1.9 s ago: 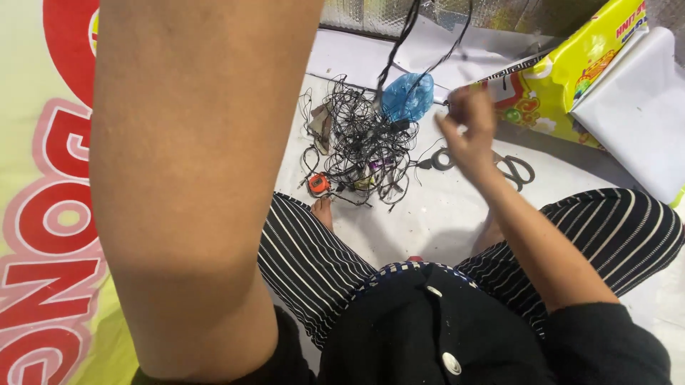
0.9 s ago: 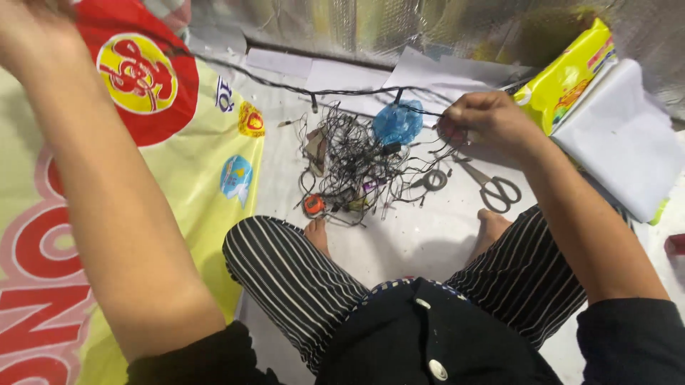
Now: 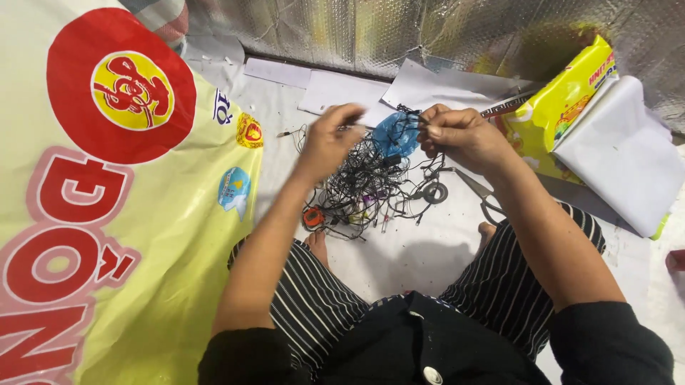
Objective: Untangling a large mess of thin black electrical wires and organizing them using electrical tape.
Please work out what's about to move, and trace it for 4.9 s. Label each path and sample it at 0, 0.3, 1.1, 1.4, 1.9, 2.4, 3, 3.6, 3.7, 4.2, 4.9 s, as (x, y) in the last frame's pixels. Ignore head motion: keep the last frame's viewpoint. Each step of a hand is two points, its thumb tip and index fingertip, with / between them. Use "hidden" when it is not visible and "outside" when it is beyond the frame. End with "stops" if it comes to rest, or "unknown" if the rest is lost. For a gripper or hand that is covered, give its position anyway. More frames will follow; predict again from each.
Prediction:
thin black string-light wire: (401, 120) (404, 133) (370, 149) (366, 144) (360, 161) (358, 130) (389, 102) (420, 98) (426, 92) (426, 110) (413, 127)
left hand: (358, 130)/(360, 111) (395, 140)/(401, 132) (243, 116)/(245, 111) (190, 111)/(194, 112) (106, 126)/(115, 125) (330, 127)/(332, 122) (348, 101)/(366, 104) (349, 120)/(373, 151) (347, 121)/(372, 150) (351, 151)/(358, 151) (364, 154)/(379, 156)
right hand: (430, 130)/(430, 140) (424, 128)/(416, 137) (588, 50)/(540, 47) (657, 48)/(603, 35) (663, 75)/(657, 79) (504, 98)/(500, 84) (419, 143)/(394, 139) (493, 85)/(489, 94) (516, 77)/(512, 83) (519, 85)/(512, 93) (462, 125)/(460, 131)

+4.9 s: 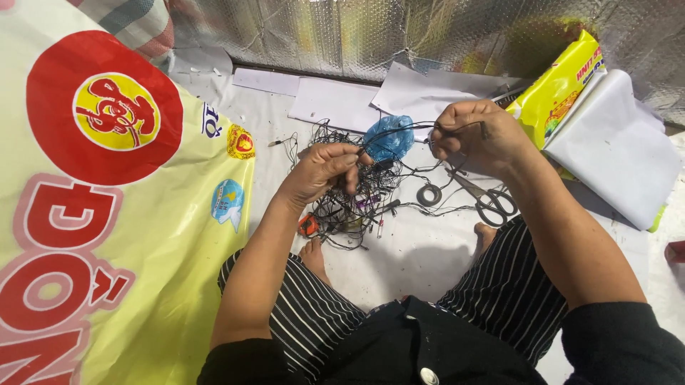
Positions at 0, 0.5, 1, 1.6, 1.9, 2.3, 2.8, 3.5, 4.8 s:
thin black string-light wire: (398, 128) (394, 144) (396, 160) (381, 168) (382, 159) (389, 165) (380, 157) (361, 107) (386, 105)
left hand: (351, 157)/(367, 159) (350, 161)/(356, 161) (356, 173)/(364, 173) (369, 171)/(375, 173) (356, 148)/(383, 169) (383, 166)/(386, 170) (371, 151)/(375, 161) (320, 105)/(329, 108) (348, 106)/(356, 108)
right hand: (447, 124)/(446, 129) (440, 134)/(438, 139) (442, 141)/(430, 157) (392, 179)/(385, 171) (407, 156)/(401, 164) (395, 170)/(394, 175) (386, 157)/(384, 163) (391, 144)/(376, 116) (389, 154)/(389, 150)

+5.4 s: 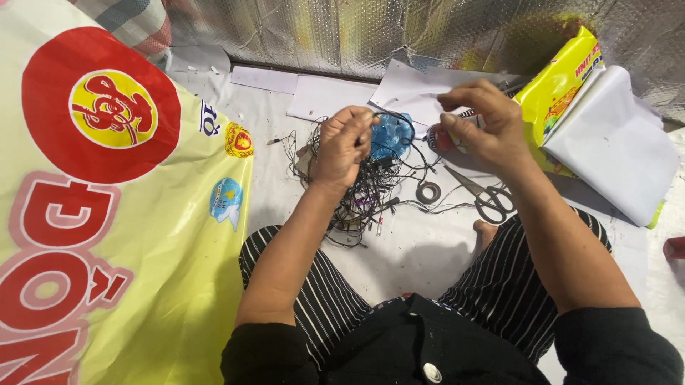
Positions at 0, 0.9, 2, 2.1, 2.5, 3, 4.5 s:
thin black string-light wire: (398, 118) (408, 138) (382, 106) (382, 107) (411, 146) (424, 163) (391, 119)
left hand: (366, 113)/(374, 116) (401, 138)/(405, 146) (351, 110)/(359, 115) (354, 111)/(362, 119) (403, 148)/(402, 159) (421, 176)/(426, 184) (360, 118)/(367, 127)
right hand: (440, 119)/(441, 99) (415, 142)/(412, 136) (405, 152)/(405, 137) (405, 160)/(401, 148) (429, 154)/(423, 145) (410, 153)/(409, 154) (399, 162)/(396, 154)

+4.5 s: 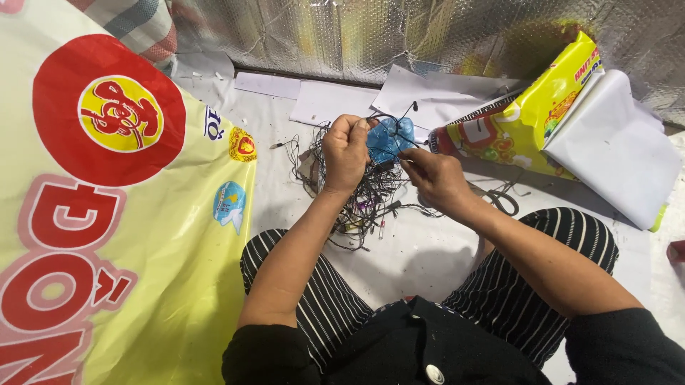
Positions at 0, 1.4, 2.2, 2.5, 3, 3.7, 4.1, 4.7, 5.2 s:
thin black string-light wire: (394, 123) (423, 142) (412, 131) (415, 137) (419, 145) (421, 150) stops
left hand: (364, 121)/(371, 130) (398, 147)/(404, 149) (395, 139)/(396, 143) (397, 142)/(397, 147) (405, 147)/(406, 155) (412, 156)/(413, 154) (409, 160)/(411, 154) (409, 156)/(412, 148) (412, 159)/(415, 154)
right hand: (402, 166)/(399, 157) (438, 129)/(437, 116) (402, 181)/(401, 164) (422, 185)/(408, 177) (415, 182)/(416, 172) (425, 161)/(427, 160) (424, 160)/(428, 162) (416, 162)/(419, 161) (419, 156)/(432, 150)

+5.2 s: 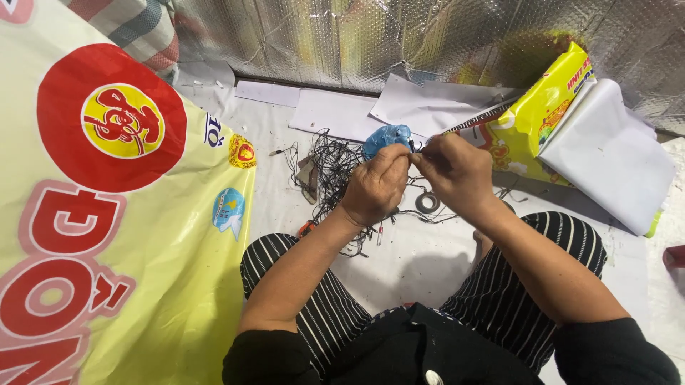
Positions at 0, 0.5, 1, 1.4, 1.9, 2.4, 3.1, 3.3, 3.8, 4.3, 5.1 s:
thin black string-light wire: (413, 153) (424, 172) (429, 163) (433, 156) (436, 147) (438, 147) (435, 149) (431, 150) (419, 154) (388, 125) (382, 53)
left hand: (405, 162)/(408, 157) (420, 187)/(423, 182) (425, 179)/(424, 176) (419, 173)/(423, 173) (413, 164)/(416, 149) (428, 169)/(424, 153) (422, 173)/(414, 177) (422, 175)/(412, 187) (402, 152)/(402, 168) (369, 123)/(376, 135) (385, 155)/(363, 129)
right hand: (412, 158)/(425, 153) (431, 169)/(427, 171) (438, 138)/(438, 144) (455, 109)/(455, 114) (479, 97)/(475, 102) (477, 103)/(474, 106) (482, 96)/(478, 100) (472, 93)/(471, 98) (442, 89)/(441, 93) (388, 156)/(384, 140) (437, 19)/(434, 24)

